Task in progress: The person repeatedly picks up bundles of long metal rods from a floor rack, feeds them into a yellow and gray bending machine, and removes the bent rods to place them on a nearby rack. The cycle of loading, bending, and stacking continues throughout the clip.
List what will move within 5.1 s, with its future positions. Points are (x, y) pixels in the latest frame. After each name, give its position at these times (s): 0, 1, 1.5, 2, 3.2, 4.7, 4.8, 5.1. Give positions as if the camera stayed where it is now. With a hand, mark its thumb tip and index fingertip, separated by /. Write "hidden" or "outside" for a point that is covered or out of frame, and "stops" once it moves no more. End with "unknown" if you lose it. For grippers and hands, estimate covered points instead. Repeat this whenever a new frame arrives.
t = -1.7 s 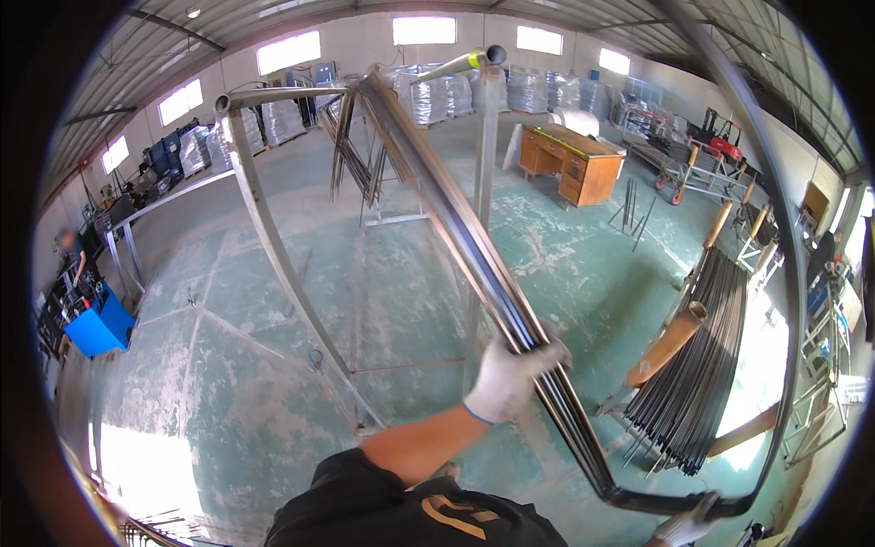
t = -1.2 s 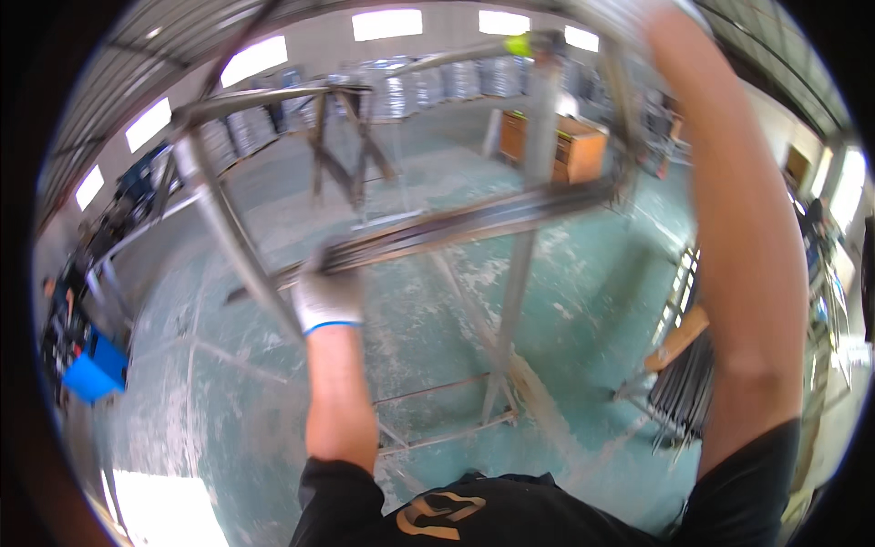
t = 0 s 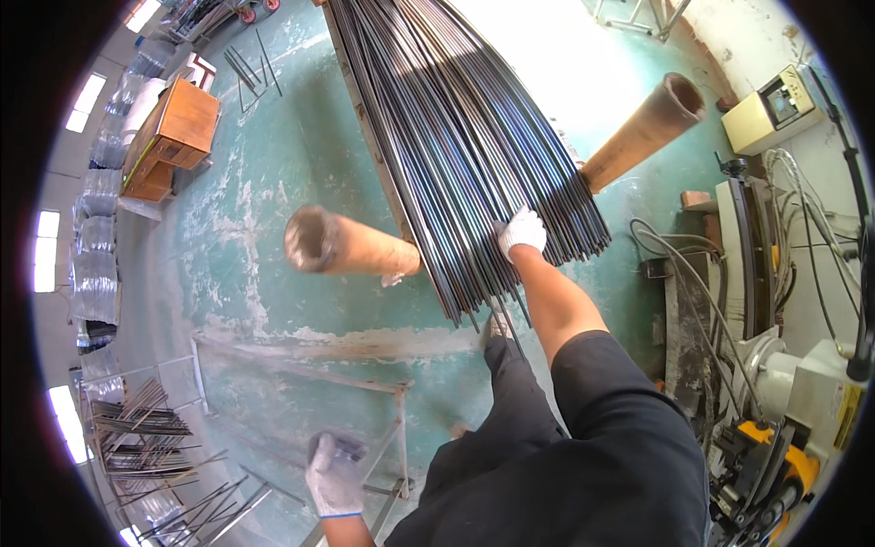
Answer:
bundle of dark metal rods: hidden (442, 142) (466, 166) (529, 399) (755, 489) (744, 503) stops
left hand: (325, 441)/(331, 434) (402, 339)/(405, 338) (439, 306)/(441, 307) (509, 270)/(515, 284) (817, 254)/(816, 267) (809, 347)/(807, 358) (807, 295)/(807, 301) (804, 328)/(803, 334)
right hand: (498, 224)/(524, 215) (484, 257)/(504, 257) (531, 292)/(545, 296) (554, 514)/(561, 520) (722, 544)/(723, 539) (733, 523)/(735, 514) stops

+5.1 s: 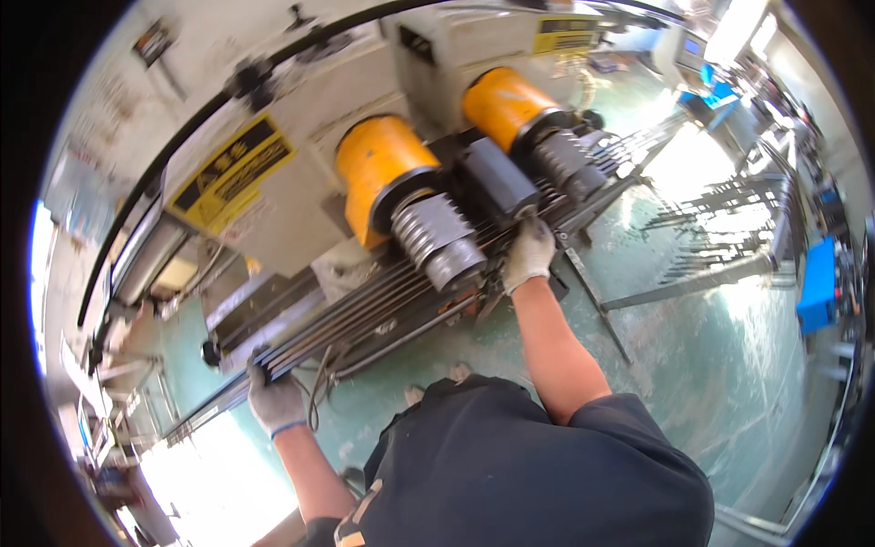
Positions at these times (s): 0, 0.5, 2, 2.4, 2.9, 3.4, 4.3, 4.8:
bundle of dark metal rods: (485, 246) (439, 260) (488, 291) (479, 300) (495, 228) (476, 218) (551, 197) (552, 194)
left hand: (248, 366)/(254, 350) (262, 362)/(276, 341) (255, 437)/(259, 423) (324, 400)/(322, 388) (291, 386)/(292, 366) (220, 395)/(231, 364) (73, 229)/(77, 200) outside
right hand: (531, 204)/(510, 216) (543, 238)/(550, 221) (500, 310)/(504, 309) (527, 291)/(525, 292) (532, 310)/(531, 315) (617, 213)/(616, 209) (690, 20)/(707, 35) outside

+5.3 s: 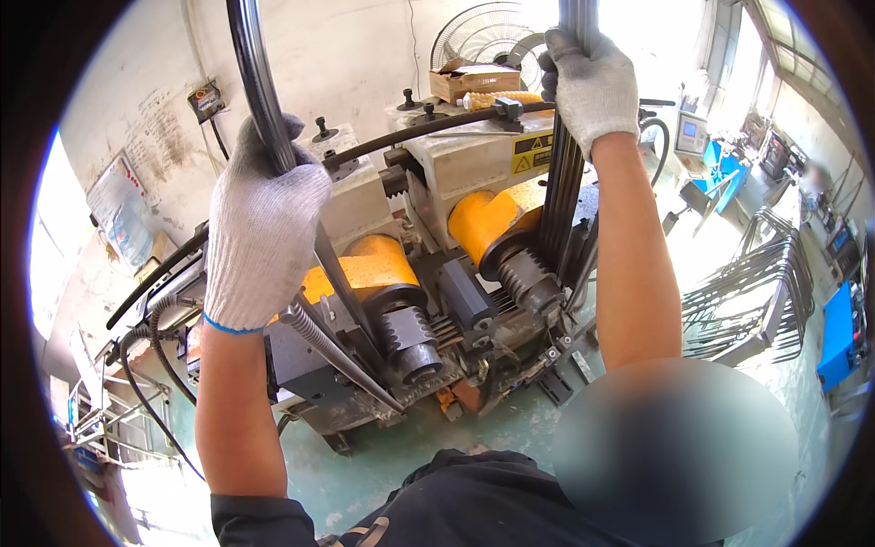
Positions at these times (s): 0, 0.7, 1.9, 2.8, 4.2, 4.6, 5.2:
bundle of dark metal rods: (465, 320) (461, 322) (455, 332) (486, 349) hidden hidden hidden
left hand: (310, 162)/(300, 139) (314, 169)/(301, 137) (269, 179)/(263, 153) (268, 227)/(266, 246) unknown
right hand: (547, 33)/(551, 48) (545, 33)/(552, 50) (506, 324)/(504, 318) (496, 299)/(482, 302) unknown

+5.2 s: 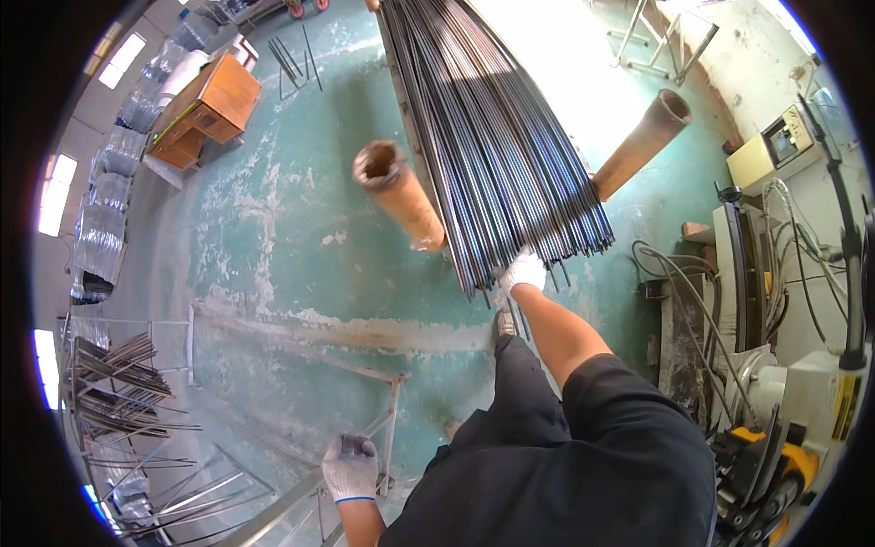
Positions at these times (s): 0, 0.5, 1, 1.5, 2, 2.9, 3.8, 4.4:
bundle of dark metal rods: hidden (483, 149) (489, 145) (490, 128) (536, 282) (733, 467) (751, 506) (747, 506)
left hand: (332, 437)/(342, 439) (401, 353)/(402, 360) (404, 305)/(405, 306) (420, 285)/(421, 286) (520, 231)/(531, 244) (794, 350)/(799, 350) (799, 343)/(797, 356) (800, 341)/(798, 350)
right hand: (497, 271)/(528, 249) (500, 255)/(515, 249) (506, 250)/(508, 248) (527, 220)/(529, 238) (572, 518)/(580, 524) (686, 531)/(691, 527) (730, 534)/(733, 525) (730, 526)/(734, 521)

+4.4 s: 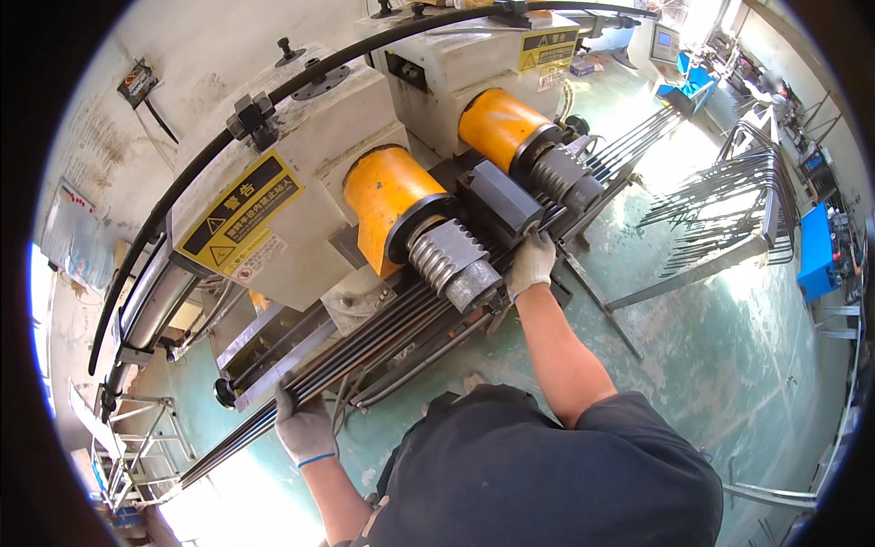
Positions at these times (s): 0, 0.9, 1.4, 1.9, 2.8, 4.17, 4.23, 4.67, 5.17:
bundle of dark metal rods: (492, 257) (456, 280) (417, 308) (442, 292) (505, 315) (494, 238) (501, 236) (557, 195) (559, 198)
left hand: (274, 391)/(281, 377) (268, 409)/(274, 394) (194, 480)/(193, 467) (193, 487)/(191, 471) (352, 425)/(345, 414) (217, 428)/(224, 404) (197, 429)/(202, 406) (84, 363)/(79, 327) unknown
right hand: (529, 228)/(518, 228) (556, 272)/(554, 261) (513, 346)/(509, 351) (506, 362)/(506, 362) (548, 321)/(551, 316) (589, 142)/(600, 123) (594, 133)/(606, 114) (659, 35)/(680, 18) outside

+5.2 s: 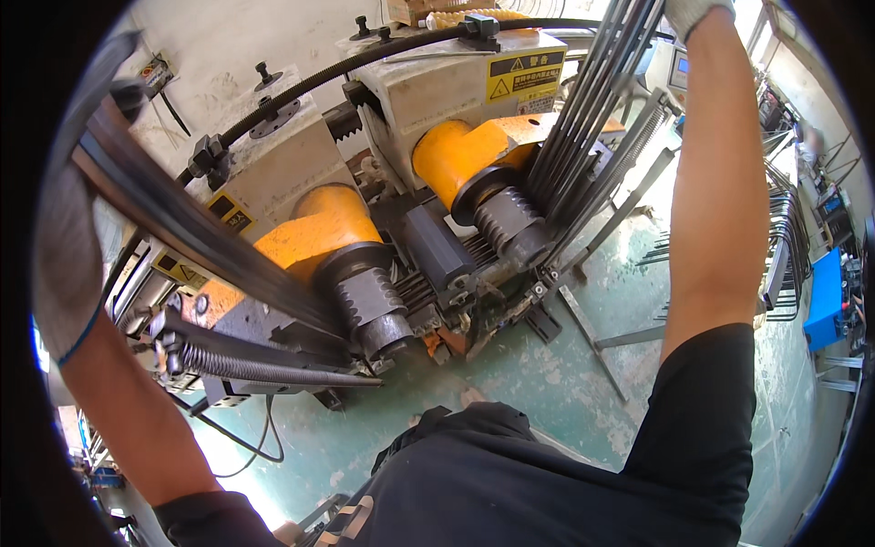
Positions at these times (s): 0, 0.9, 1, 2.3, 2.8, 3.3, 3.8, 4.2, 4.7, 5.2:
bundle of dark metal rods: (440, 271) (418, 300) (417, 300) (414, 308) (420, 293) (419, 296) (478, 462) outside outside hidden

